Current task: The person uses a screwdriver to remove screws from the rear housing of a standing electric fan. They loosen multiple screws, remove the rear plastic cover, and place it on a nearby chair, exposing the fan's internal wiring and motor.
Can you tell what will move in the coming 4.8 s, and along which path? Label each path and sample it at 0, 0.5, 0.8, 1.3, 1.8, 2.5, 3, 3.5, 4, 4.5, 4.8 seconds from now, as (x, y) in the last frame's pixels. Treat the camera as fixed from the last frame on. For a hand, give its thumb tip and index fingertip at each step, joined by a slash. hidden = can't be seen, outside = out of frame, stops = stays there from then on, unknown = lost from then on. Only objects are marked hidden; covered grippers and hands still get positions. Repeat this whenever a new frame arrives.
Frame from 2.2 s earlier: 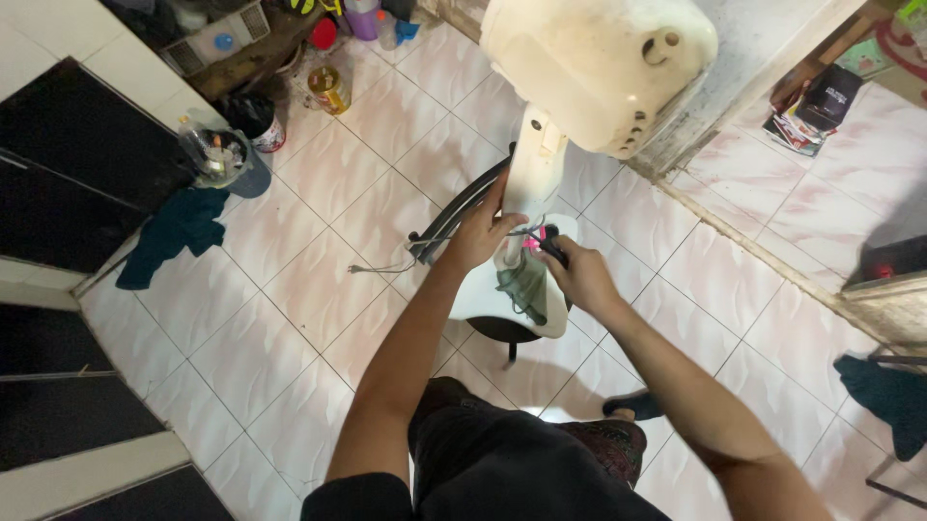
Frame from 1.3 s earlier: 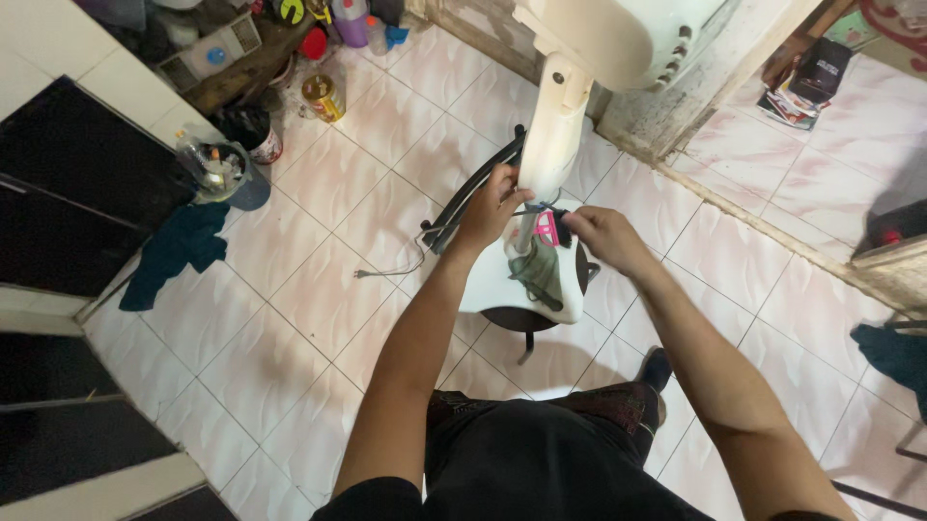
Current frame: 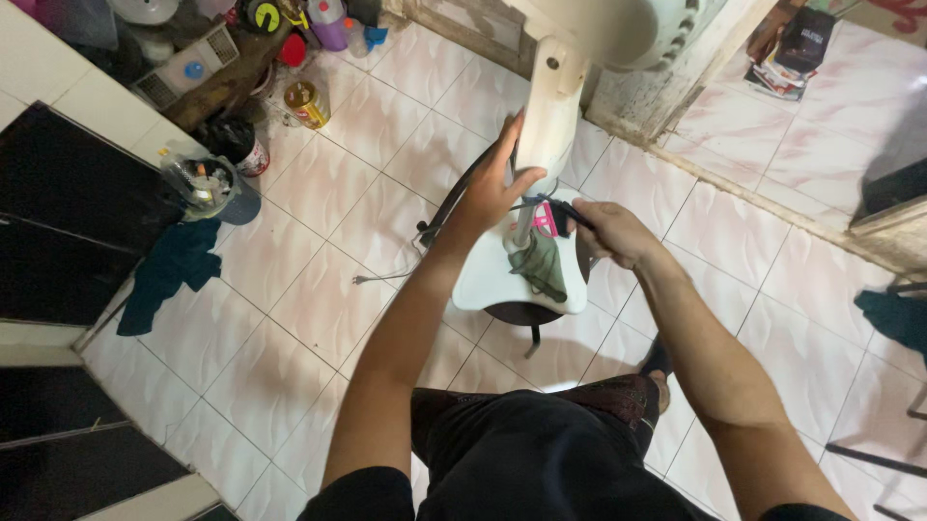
left hand: (540, 172)/(516, 116) (533, 175)/(516, 132) stops
right hand: (571, 209)/(569, 224) (567, 213)/(569, 236) (567, 214)/(576, 226) (563, 224)/(571, 213) (567, 222)/(572, 214) (558, 222)/(571, 216) (565, 220)/(576, 208) (576, 211)/(579, 202) (575, 209)/(577, 221) (578, 201)/(568, 235) (568, 222)/(577, 213)

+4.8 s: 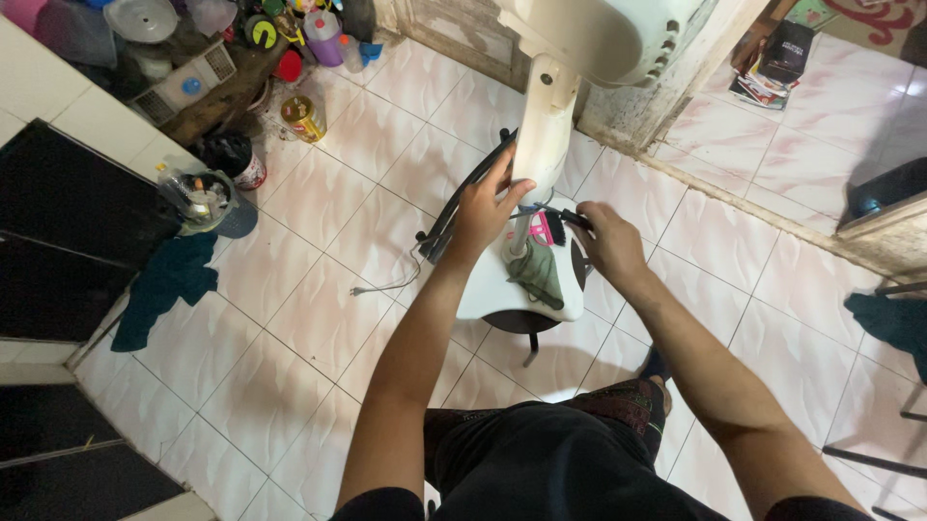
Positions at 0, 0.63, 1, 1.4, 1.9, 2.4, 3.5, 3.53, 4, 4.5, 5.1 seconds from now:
left hand: (531, 184)/(513, 142) (523, 205)/(505, 172) (524, 203)/(508, 171) (524, 204)/(511, 176) stops
right hand: (568, 227)/(576, 218) (562, 229)/(571, 222) (569, 221)/(570, 230) (565, 218)/(563, 235) (575, 205)/(561, 236) (565, 231)/(572, 231) (574, 242)/(569, 203) (573, 239)/(571, 202) (561, 233)/(563, 221) (575, 215)/(574, 219) (569, 220)/(573, 220)

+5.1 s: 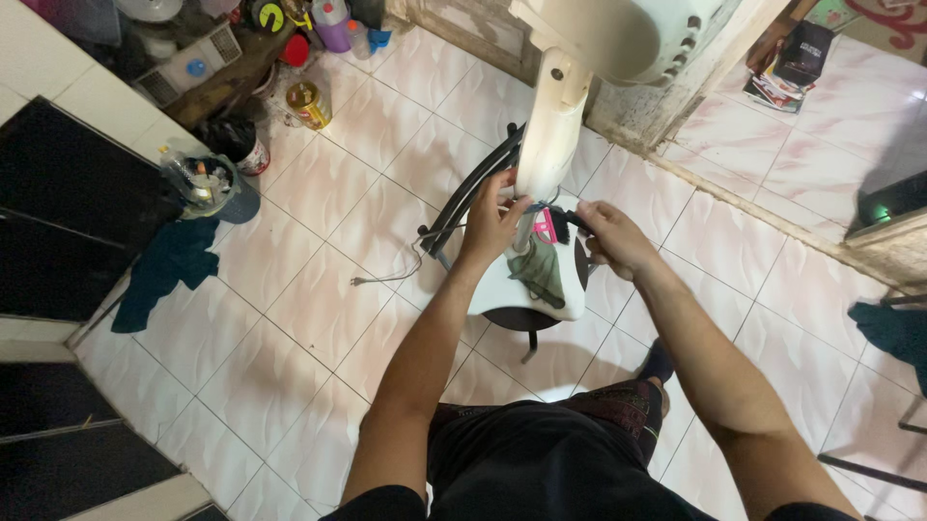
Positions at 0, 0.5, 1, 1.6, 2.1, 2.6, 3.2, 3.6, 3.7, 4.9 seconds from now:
black-handled screwdriver: (572, 217) (571, 220) (567, 219) (568, 228) (574, 236) (615, 261) (807, 301) outside outside outside
small metal screw: hidden hidden hidden hidden (541, 216) (571, 224) (814, 225) hidden hidden hidden
left hand: (531, 200)/(519, 171) (531, 201)/(519, 172) (533, 210)/(519, 209) (533, 213)/(538, 210) (533, 210)/(539, 211) (559, 224)/(571, 225) (806, 232)/(804, 219) outside outside outside
right hand: (575, 213)/(579, 213) (567, 226)/(575, 225) (560, 227)/(571, 222) (566, 237)/(575, 232) (571, 246)/(578, 242) (628, 265)/(610, 267) (821, 310)/(800, 306) outside outside outside

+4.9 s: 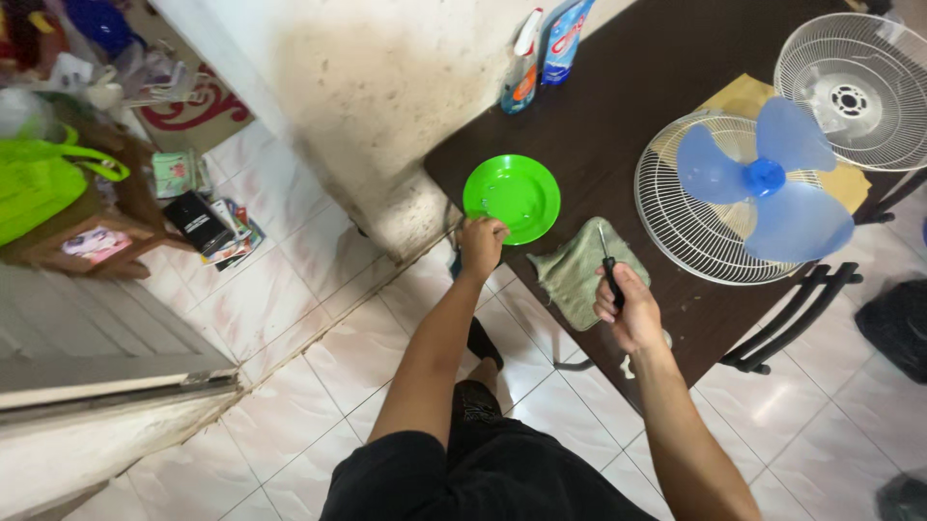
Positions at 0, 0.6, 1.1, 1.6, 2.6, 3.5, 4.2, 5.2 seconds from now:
black-handled screwdriver: (610, 268) (604, 242) (529, 303) (403, 429) outside outside outside outside
left hand: (507, 233)/(504, 230) (494, 231)/(494, 227) (405, 306)/(399, 297) outside outside outside outside outside
right hand: (621, 266)/(601, 272) (617, 241)/(597, 247) (529, 290)/(518, 302) (398, 427)/(397, 436) outside outside outside outside

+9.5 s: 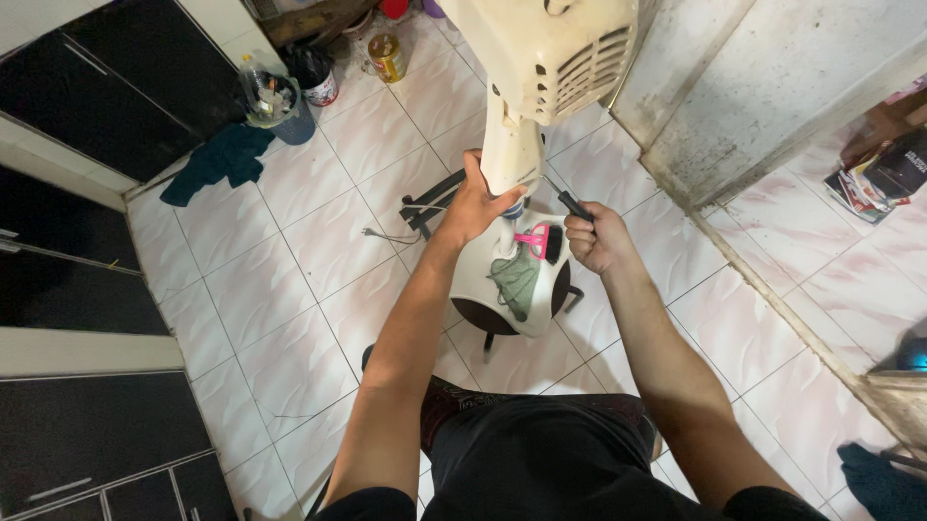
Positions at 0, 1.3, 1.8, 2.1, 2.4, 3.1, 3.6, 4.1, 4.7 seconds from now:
black-handled screwdriver: (569, 201) (564, 197) (567, 193) (568, 203) (567, 191) (563, 209) (560, 216) (563, 178) (563, 186)
left hand: (523, 190)/(489, 158) (527, 195)/(484, 146) (544, 119)/(518, 88) (535, 141)/(507, 102) (514, 203)/(490, 168) (499, 202)/(491, 163) (499, 203)/(490, 166) (517, 205)/(482, 180) (511, 208)/(482, 172)
right hand: (575, 199)/(570, 208) (566, 198)/(573, 205) (562, 206)/(572, 200) (575, 194)/(564, 216) (567, 199)/(572, 193) (560, 219)/(569, 212) (560, 225)/(566, 219) (566, 185)/(570, 195) (563, 198)/(570, 194)

